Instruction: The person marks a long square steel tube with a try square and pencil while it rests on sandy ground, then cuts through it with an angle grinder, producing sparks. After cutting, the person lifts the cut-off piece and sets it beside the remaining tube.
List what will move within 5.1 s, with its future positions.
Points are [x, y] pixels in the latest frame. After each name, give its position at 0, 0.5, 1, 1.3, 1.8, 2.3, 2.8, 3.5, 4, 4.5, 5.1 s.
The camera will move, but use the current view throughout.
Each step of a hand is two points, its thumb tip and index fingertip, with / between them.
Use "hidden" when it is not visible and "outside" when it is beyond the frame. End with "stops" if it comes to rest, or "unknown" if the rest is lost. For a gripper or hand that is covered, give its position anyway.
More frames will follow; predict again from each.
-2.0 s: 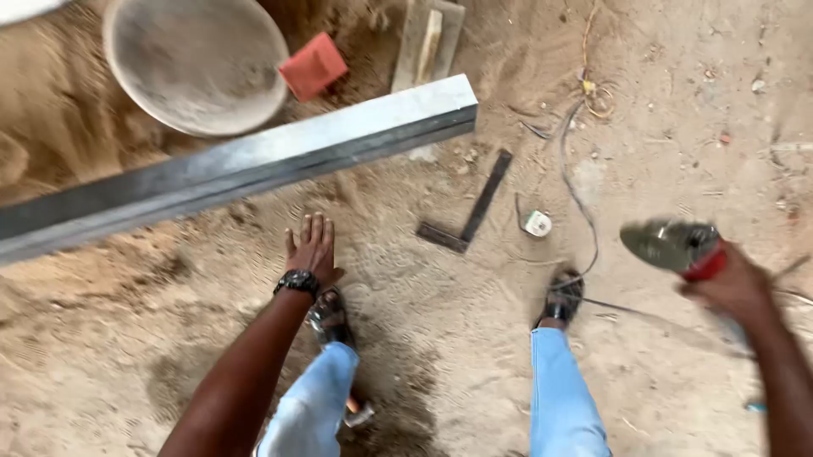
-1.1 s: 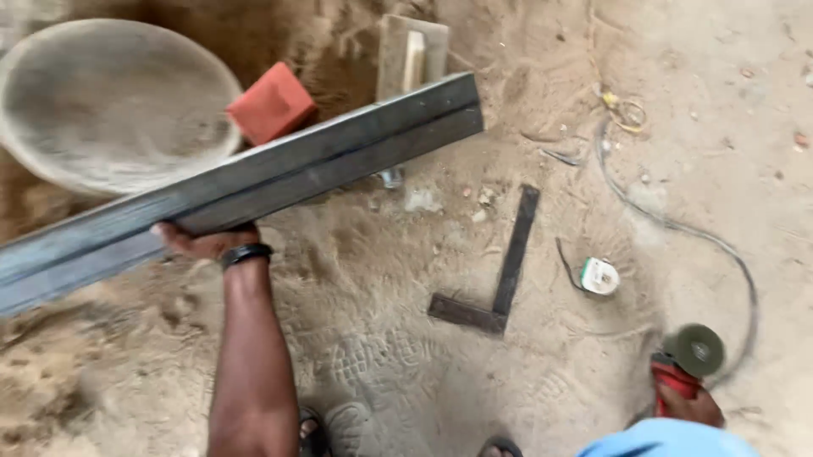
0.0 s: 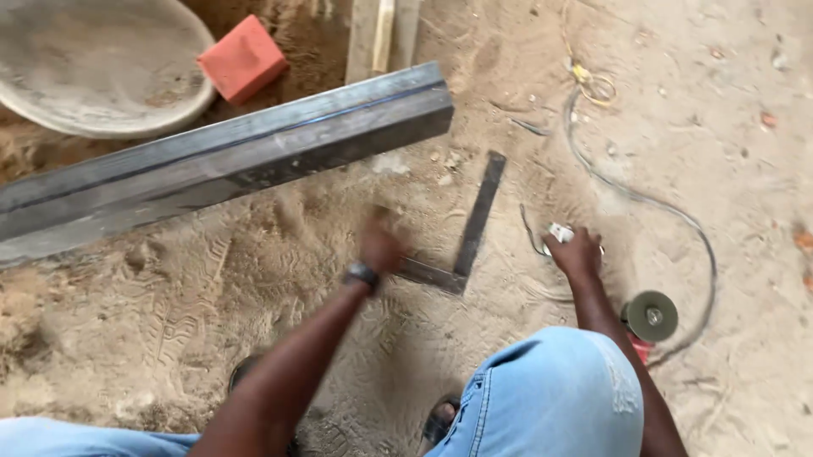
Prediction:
dark metal try square: [471, 241] [471, 241] [471, 241] [471, 241] [471, 241] [471, 241] [471, 241] [471, 241] [471, 241] [465, 200] [487, 212]
white and green tape measure: [560, 237] [573, 259] [559, 274] [557, 276] [550, 276] [547, 271] [548, 267] [549, 262] [552, 256] [545, 243] [601, 149]
left hand: [405, 227]/[390, 203] [430, 288]/[441, 275] [435, 267]/[442, 258] [433, 267]/[441, 254] [433, 261]/[442, 248] [428, 259]/[441, 247] [425, 257]/[442, 245] [425, 257]/[441, 244] [426, 252]/[442, 241] [441, 256]/[449, 243] [444, 285]/[454, 260]
right hand: [542, 237]/[575, 232] [589, 245]/[574, 241] [541, 271]/[576, 257] [544, 264]/[578, 251] [556, 263]/[558, 253] [553, 258]/[556, 251] [554, 259]/[556, 249] [552, 258]/[566, 238] [538, 255]/[569, 238] [530, 249]/[564, 239] [602, 147]/[594, 146]

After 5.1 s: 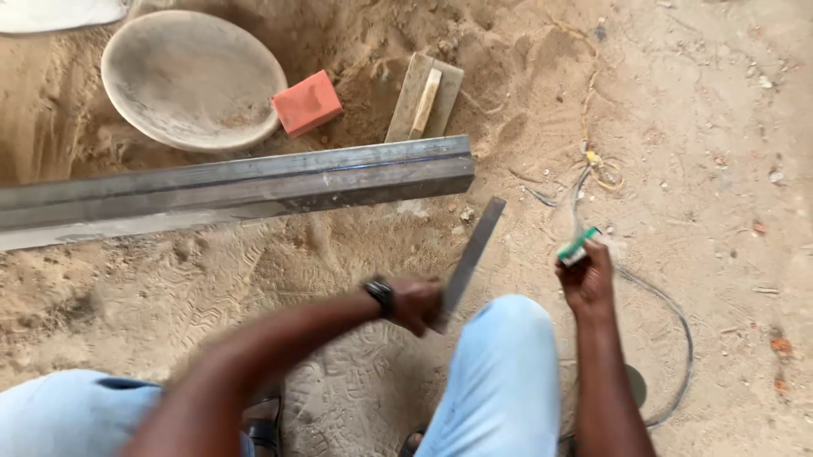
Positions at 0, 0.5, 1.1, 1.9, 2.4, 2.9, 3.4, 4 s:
dark metal try square: [460, 279] [366, 120] [418, 151] [421, 149] [418, 145] [419, 144] [417, 149] [411, 153]
white and green tape measure: [577, 246] [514, 293] [494, 264] stops
small white chalk pencil: hidden hidden [529, 211] [473, 182] [465, 174] [452, 138] [450, 141] hidden
left hand: [424, 331]/[438, 312] [323, 185]/[350, 113] [407, 190]/[411, 156] [410, 189]/[414, 149] stops
right hand: [584, 243]/[579, 241] [503, 295]/[521, 297] [519, 211]/[535, 196] [470, 187]/[474, 179] [465, 178]/[468, 173] [457, 139]/[460, 138] [453, 140]/[454, 141] [450, 138]/[454, 136]

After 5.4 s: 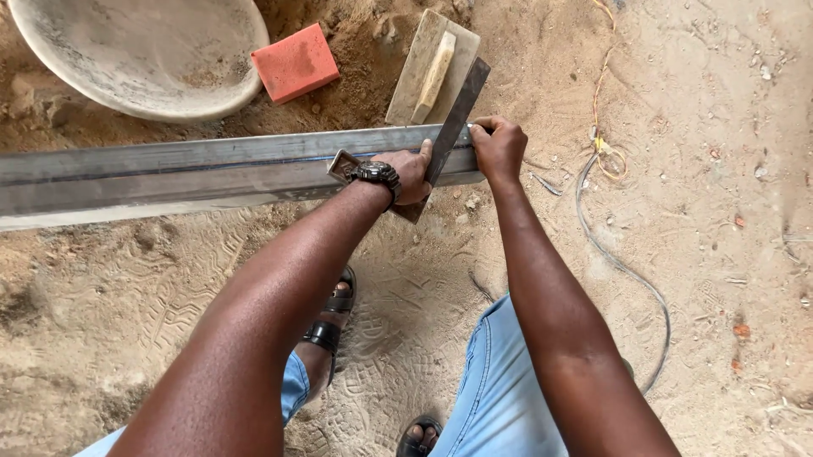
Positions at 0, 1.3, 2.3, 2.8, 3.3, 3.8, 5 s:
dark metal try square: [440, 152] [419, 148] [392, 171] [394, 170] [396, 166] stops
small white chalk pencil: [470, 126] [423, 224] hidden hidden [462, 196] [408, 123] [407, 119]
left hand: [426, 187]/[425, 138] [381, 177]/[419, 126] [381, 124]/[363, 97] [380, 128]/[366, 101] [380, 123]/[365, 95] stops
right hand: [476, 128]/[478, 125] [444, 212]/[418, 211] [404, 214]/[398, 209] [407, 218]/[405, 208] [459, 202]/[462, 193] [412, 127]/[415, 120] [410, 124]/[415, 117]

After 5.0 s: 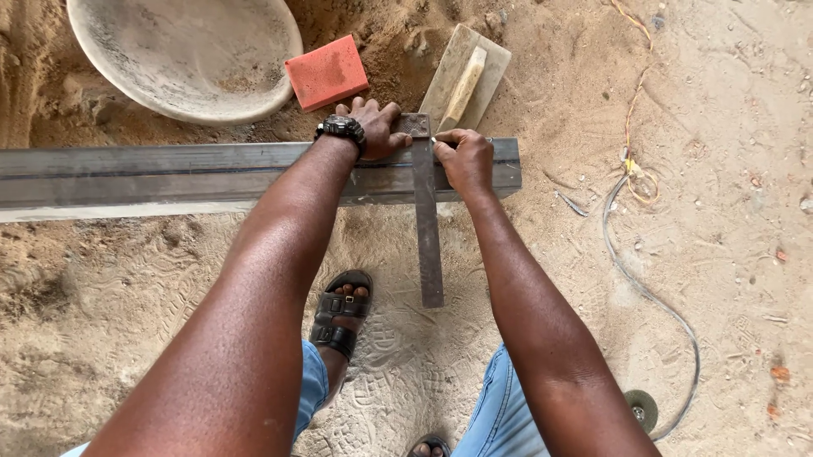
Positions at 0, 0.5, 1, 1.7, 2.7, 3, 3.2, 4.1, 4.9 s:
red and black angle grinder: [639, 413] [639, 413] [639, 413] [639, 413] [639, 413] [639, 413] [639, 413] [627, 434] outside
dark metal try square: [424, 184] [425, 181] [426, 179] [428, 180] [604, 180] [591, 192] [552, 129] stops
small white chalk pencil: [434, 140] [435, 138] hidden hidden hidden hidden hidden [595, 269] [595, 269]
left hand: [411, 142]/[396, 115] [412, 140]/[398, 113] [414, 138]/[398, 112] [415, 139]/[398, 111] [570, 95]/[578, 58] [561, 87]/[570, 51] [541, 98]/[548, 70] [496, 68]/[501, 31] [465, 109]/[457, 89]
right hand: [438, 145]/[442, 138] [435, 142]/[438, 136] [447, 171]/[446, 171] [444, 151]/[443, 147] [567, 250]/[576, 252] [576, 239]/[611, 233] [580, 245]/[587, 236] [561, 435]/[586, 429] [742, 369]/[736, 352]

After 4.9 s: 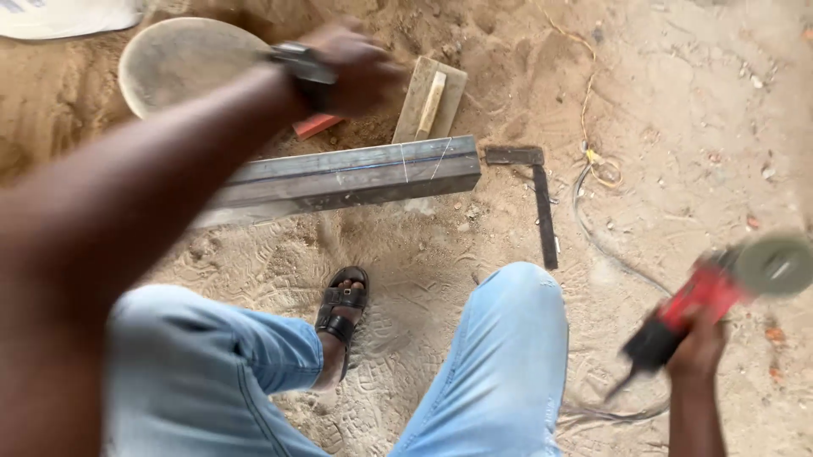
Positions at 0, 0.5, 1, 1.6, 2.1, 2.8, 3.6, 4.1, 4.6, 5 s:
red and black angle grinder: [701, 298] [559, 50] outside [419, 115] [418, 96] [425, 100] [422, 95] [416, 87] stops
left hand: [387, 94]/[379, 79] [551, 200]/[571, 138] [442, 220]/[450, 188] [460, 211]/[457, 222] [462, 209]/[456, 217] [464, 211]/[457, 218] [466, 207]/[461, 217] [469, 199]/[465, 211] stops
right hand: [692, 308]/[688, 294] [630, 95]/[627, 96] [475, 156]/[477, 159] [456, 227]/[457, 233] [450, 207]/[457, 214] [452, 207]/[460, 215] [453, 203]/[462, 211] [454, 201]/[464, 206] stops

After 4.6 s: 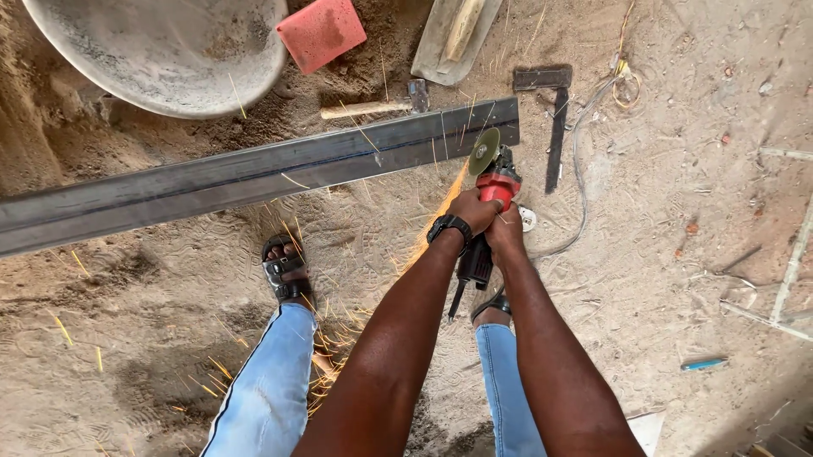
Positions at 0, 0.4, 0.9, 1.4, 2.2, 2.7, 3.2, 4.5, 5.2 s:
red and black angle grinder: [493, 197] [494, 194] [498, 191] [500, 189] [502, 184] [503, 179] [504, 176] [508, 169] [509, 168]
left hand: [501, 205]/[484, 199] [502, 202]/[488, 199] [506, 199]/[491, 196] [507, 197]/[493, 195] [509, 194]/[494, 192] [509, 189]/[495, 187] [512, 186]/[495, 184] [516, 177]/[502, 176] [516, 176]/[501, 176]
right hand: [481, 203]/[485, 202] [483, 202]/[485, 200] [486, 199]/[489, 196] [489, 198]/[495, 196] [490, 193]/[494, 193] [493, 189]/[494, 188] [493, 185]/[493, 184] [497, 177]/[499, 177] [498, 176]/[501, 176]

